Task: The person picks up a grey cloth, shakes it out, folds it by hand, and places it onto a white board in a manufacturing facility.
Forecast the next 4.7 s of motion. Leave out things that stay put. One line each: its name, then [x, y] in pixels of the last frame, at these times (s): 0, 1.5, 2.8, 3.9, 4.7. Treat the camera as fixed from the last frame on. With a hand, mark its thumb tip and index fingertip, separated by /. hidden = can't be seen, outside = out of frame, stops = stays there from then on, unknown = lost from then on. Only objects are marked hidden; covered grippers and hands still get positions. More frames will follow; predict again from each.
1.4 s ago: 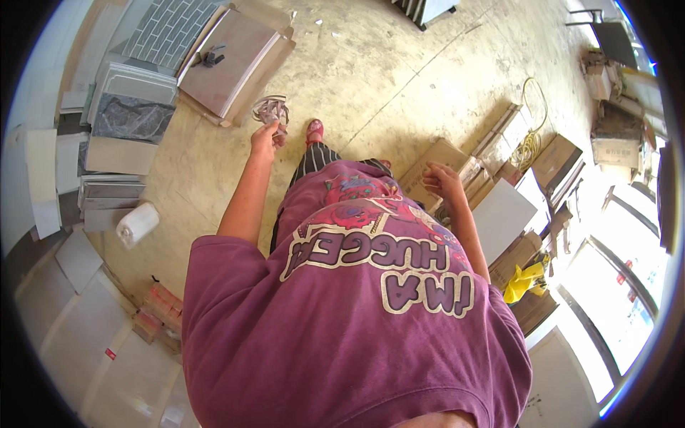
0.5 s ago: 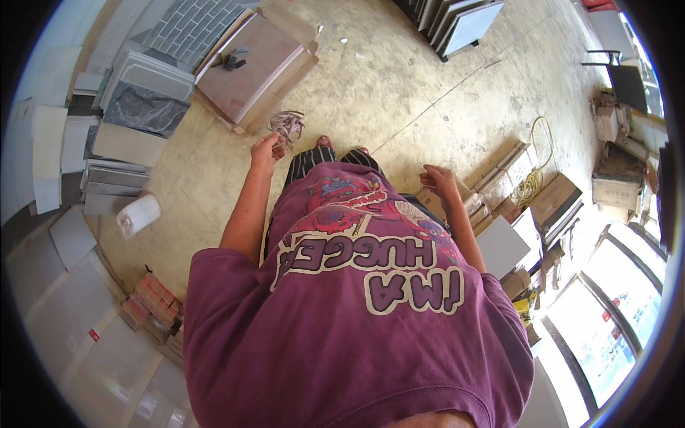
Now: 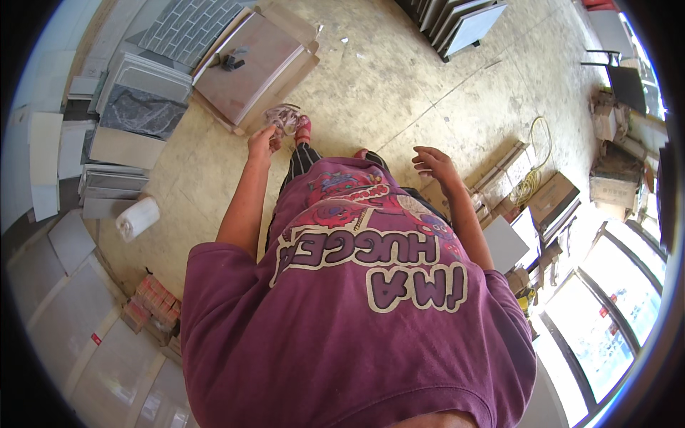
bundle of tangled straps: [283, 119] [238, 69] [238, 69] hidden hidden
left hand: [273, 125]/[275, 128] [251, 132]/[253, 133] [317, 127]/[314, 123] [372, 113]/[365, 111] [437, 190]/[433, 186]
right hand: [423, 152]/[416, 150] [359, 138]/[357, 140] [377, 260]/[376, 256] [404, 260]/[403, 257] [431, 276]/[429, 272]

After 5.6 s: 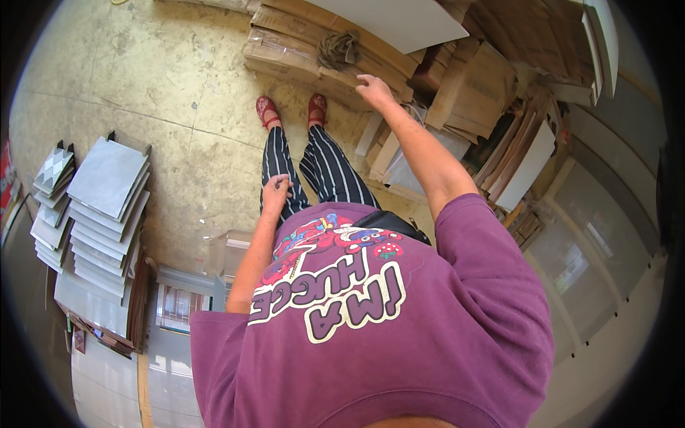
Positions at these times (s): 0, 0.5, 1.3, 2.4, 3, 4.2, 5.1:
grey cloth: [338, 49] [335, 49] [343, 54] [320, 124] [325, 109] [345, 78] [300, 70]
left hand: [286, 180]/[287, 176] [290, 184]/[292, 180] [297, 172]/[298, 172] [268, 110]/[271, 103] [348, 147]/[343, 139] [296, 88]/[293, 81] [251, 91]/[250, 89]
right hand: [359, 87]/[360, 77] [348, 60]/[347, 50] [361, 67]/[359, 62] [382, 151]/[372, 143] [366, 121]/[349, 102] [385, 79]/[390, 72] [332, 99]/[333, 95]

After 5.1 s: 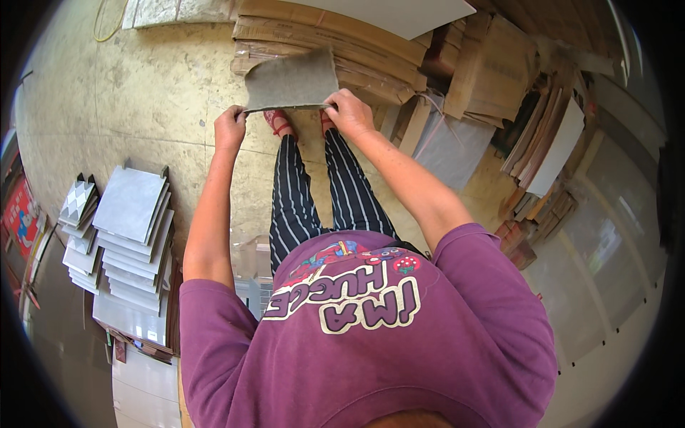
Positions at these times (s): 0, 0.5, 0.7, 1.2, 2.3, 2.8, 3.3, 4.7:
grey cloth: [291, 81] [356, 67] [368, 37] [363, 92] [368, 119] [393, 59] [338, 86] [285, 118]
left hand: [244, 112]/[243, 110] [292, 49]/[295, 43] [313, 51]/[315, 47] [315, 107]/[314, 104] [324, 127]/[323, 123] [336, 44]/[337, 40] [288, 102]/[288, 98] [237, 148]/[237, 147]
right hand: [329, 109]/[330, 105] [416, 69]/[423, 66] [420, 70]/[424, 66] [403, 127]/[405, 123] [408, 146]/[410, 142] [440, 84]/[443, 80] [375, 124]/[377, 119] [319, 135]/[319, 130]

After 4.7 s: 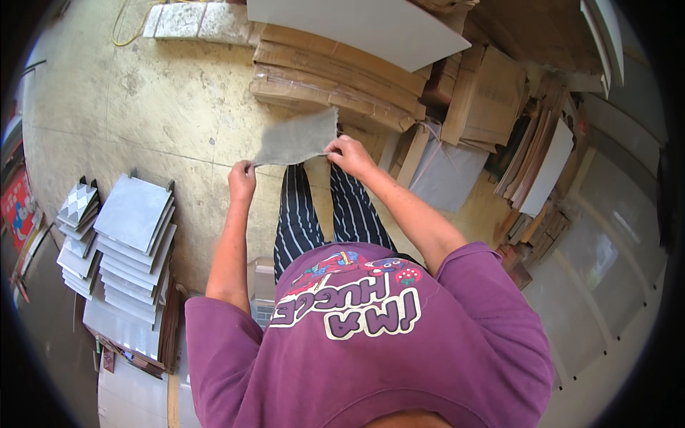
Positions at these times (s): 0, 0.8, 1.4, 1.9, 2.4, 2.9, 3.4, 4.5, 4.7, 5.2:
grey cloth: [299, 138] [338, 37] [329, 189] [332, 176] [270, 193] [203, 190] [159, 156] [74, 123] [66, 115] [55, 88]
left hand: [251, 164]/[251, 162] [262, 84]/[264, 79] [281, 199]/[281, 196] [290, 207]/[288, 204] [230, 212]/[229, 210] [183, 217]/[181, 214] [143, 190]/[142, 186] [71, 158]/[71, 155] [64, 151]/[64, 147] [50, 119]/[51, 116]
right hand: [330, 155]/[330, 151] [408, 96]/[409, 88] [379, 167]/[377, 161] [388, 174]/[386, 167] [325, 179]/[324, 172] [249, 188]/[247, 179] [183, 126]/[183, 118] [85, 106]/[88, 100] [76, 102]/[78, 97] [59, 68]/[61, 64]

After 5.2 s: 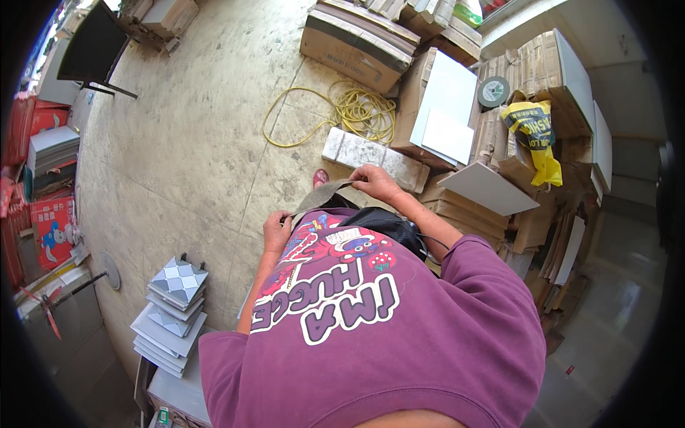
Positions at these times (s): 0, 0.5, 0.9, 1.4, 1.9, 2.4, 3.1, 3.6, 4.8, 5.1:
grey cloth: [323, 195] [310, 144] [293, 120] [252, 79] [252, 66] [290, 27] outside outside [415, 22] [371, 16]
left hand: [289, 217]/[289, 215] [271, 171]/[271, 168] [253, 124]/[254, 123] [214, 90]/[216, 88] [222, 71]/[224, 70] [255, 29]/[257, 28] outside outside [404, 4]/[406, 7] outside
right hand: [355, 185]/[354, 181] [346, 146]/[346, 142] [328, 121]/[329, 119] [277, 92]/[280, 90] [278, 73]/[281, 71] [312, 31]/[315, 30] [334, 6]/[337, 8] [326, 4]/[329, 5] [394, 32]/[396, 34] [347, 21]/[348, 22]

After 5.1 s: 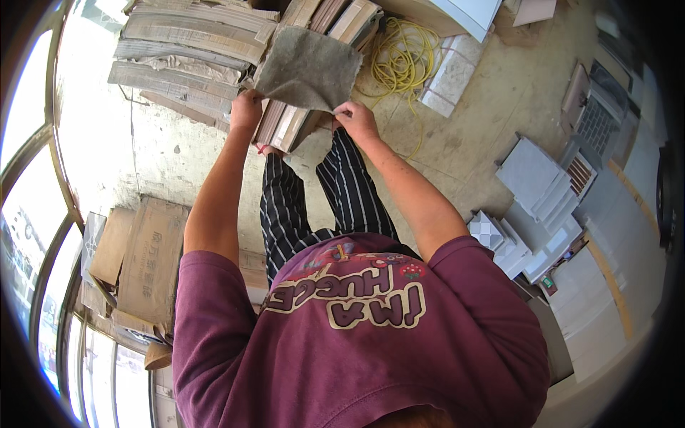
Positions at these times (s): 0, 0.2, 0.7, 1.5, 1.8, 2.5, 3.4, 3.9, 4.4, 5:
grey cloth: [307, 68] [281, 132] [285, 133] [334, 27] [277, 115] [330, 43] [283, 148] [261, 169] [270, 210] [247, 231]
left hand: [258, 96]/[260, 93] [233, 162]/[235, 160] [235, 107]/[238, 105] [268, 40]/[270, 38] [223, 145]/[227, 144] [276, 12]/[278, 10] [237, 176]/[240, 174] [233, 198]/[235, 193] [236, 233]/[236, 228] [215, 247]/[216, 242]
right hand: [338, 115]/[338, 112] [313, 169]/[312, 166] [324, 127]/[323, 123] [357, 71]/[358, 69] [307, 154]/[307, 151] [382, 45]/[382, 41] [319, 153]/[317, 148] [328, 172]/[328, 165] [321, 206]/[321, 197] [301, 231]/[301, 224]

